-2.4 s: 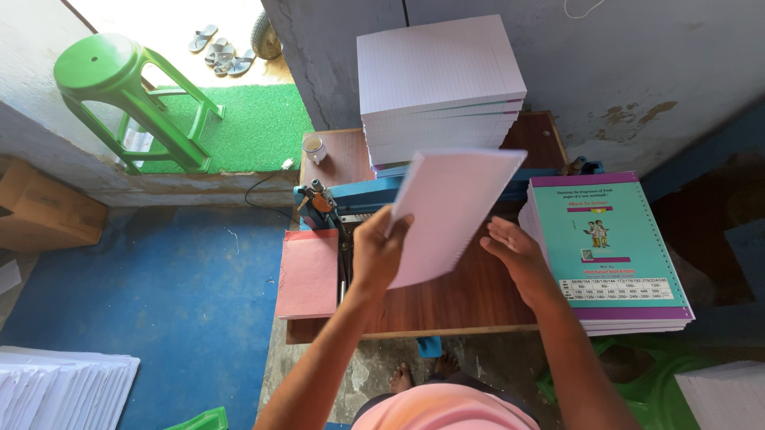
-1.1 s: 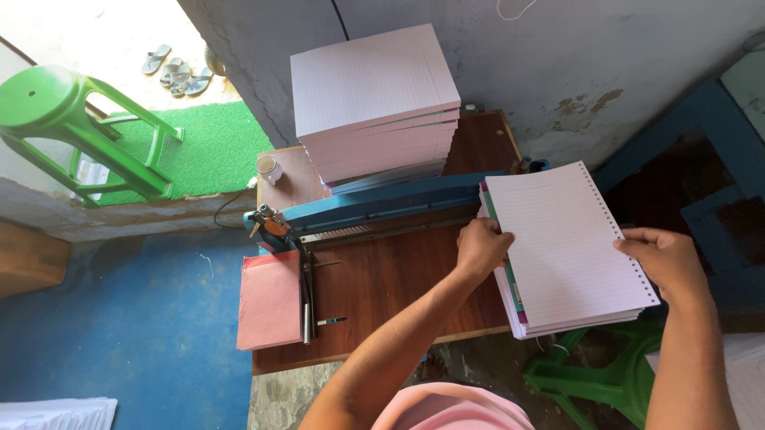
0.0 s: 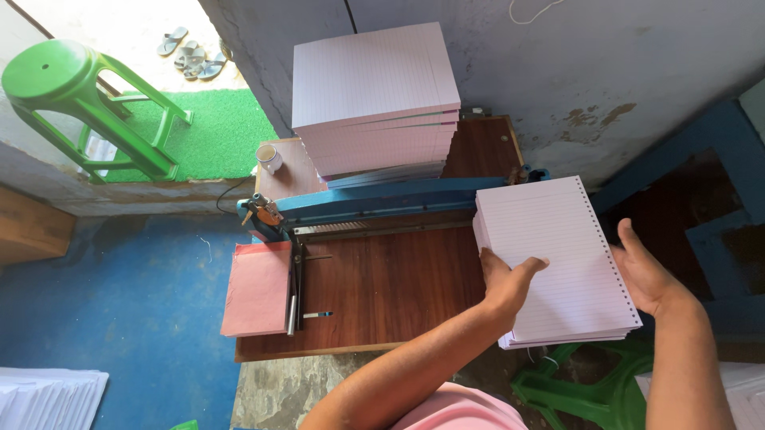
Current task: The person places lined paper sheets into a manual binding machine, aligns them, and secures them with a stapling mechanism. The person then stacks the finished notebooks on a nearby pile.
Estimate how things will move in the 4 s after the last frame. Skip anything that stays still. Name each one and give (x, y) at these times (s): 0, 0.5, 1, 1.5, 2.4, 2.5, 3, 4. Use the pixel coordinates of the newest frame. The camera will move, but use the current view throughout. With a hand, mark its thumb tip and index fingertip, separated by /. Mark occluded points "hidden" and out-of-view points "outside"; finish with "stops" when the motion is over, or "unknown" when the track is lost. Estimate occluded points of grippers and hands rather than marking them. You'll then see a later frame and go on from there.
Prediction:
bundle of lined paper sheets: (556, 259) (552, 257) (501, 257) stops
left hand: (544, 266)/(489, 251) (519, 255)/(488, 247) (420, 223)/(408, 220) (347, 215)/(349, 210) (345, 202)/(349, 198) (345, 203)/(351, 199) (344, 206)/(353, 203) (310, 159)/(329, 164)
right hand: (625, 223)/(590, 246) (618, 218)/(600, 243) (481, 145)/(495, 127) (355, 111)/(358, 104) (363, 106)/(363, 102) (365, 105)/(364, 100) (365, 110)/(368, 102) (341, 105)/(344, 110)

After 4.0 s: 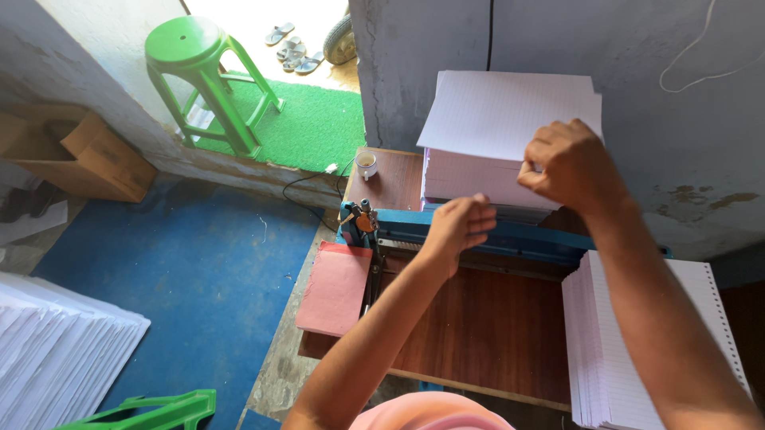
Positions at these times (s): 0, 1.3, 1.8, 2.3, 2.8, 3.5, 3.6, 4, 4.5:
bundle of lined paper sheets: (512, 117) (500, 162) (466, 249) (446, 316) (443, 296) stops
left hand: (479, 198)/(487, 204) (433, 186)/(439, 189) (401, 281)/(403, 275) (400, 338)/(403, 338) (405, 314)/(408, 314) (410, 302)/(408, 309) (411, 303)/(406, 313) (409, 308)/(406, 317) (407, 314)/(404, 319)
right hand: (536, 156)/(537, 163) (559, 215)/(551, 216) (513, 312)/(505, 306) (492, 355)/(487, 357) (495, 328)/(487, 331) (500, 320)/(494, 321) (499, 320)/(493, 323) (486, 328)/(496, 310) (479, 340)/(489, 303)

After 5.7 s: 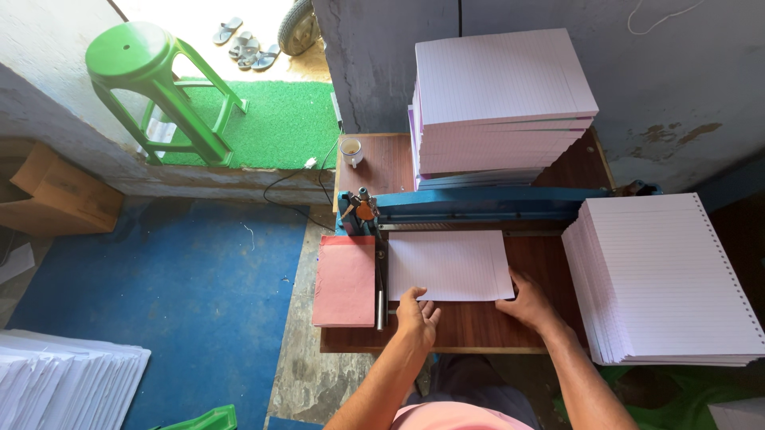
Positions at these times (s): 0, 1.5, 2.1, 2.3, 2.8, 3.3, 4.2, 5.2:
bundle of lined paper sheets: (448, 265) (451, 265) (460, 264) (464, 257) (485, 226) (534, 246) (694, 277) (671, 278)
left hand: (422, 289)/(416, 296) (442, 306)/(440, 301) (472, 294)/(477, 283) (476, 275)/(482, 266) (462, 228)/(461, 217) (498, 231)/(498, 227) (643, 260)/(634, 260) (645, 262)/(612, 250)
right hand: (496, 301)/(499, 261) (511, 277)/(507, 277) (529, 285)/(525, 284) (541, 273)/(526, 275) (522, 260)/(515, 250) (604, 256)/(596, 253) outside (745, 265)/(751, 273)

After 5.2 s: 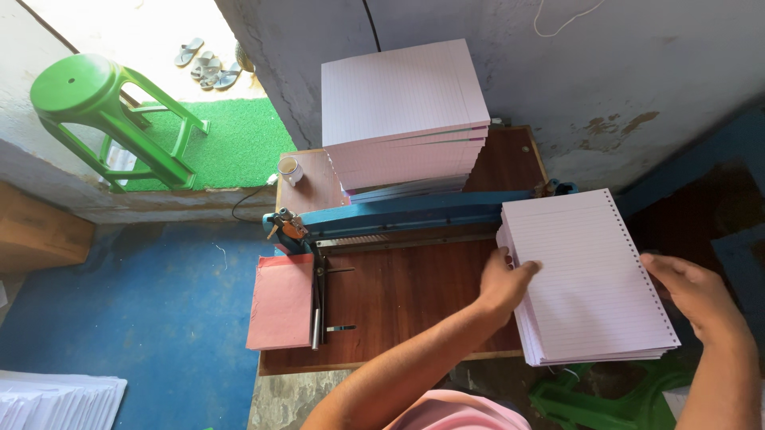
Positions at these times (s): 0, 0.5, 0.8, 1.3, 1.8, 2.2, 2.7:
left hand: (539, 266)/(516, 254) (571, 262)/(508, 252) (553, 265)/(521, 247) (462, 244)/(438, 232) (390, 244)/(386, 237) (380, 251)/(372, 242) (382, 245)/(372, 237)
right hand: (642, 259)/(656, 264) (639, 246)/(647, 255) (636, 243)/(650, 250) (514, 165)/(522, 138) (421, 134)/(421, 125) (419, 129)/(418, 123) (422, 129)/(425, 121)

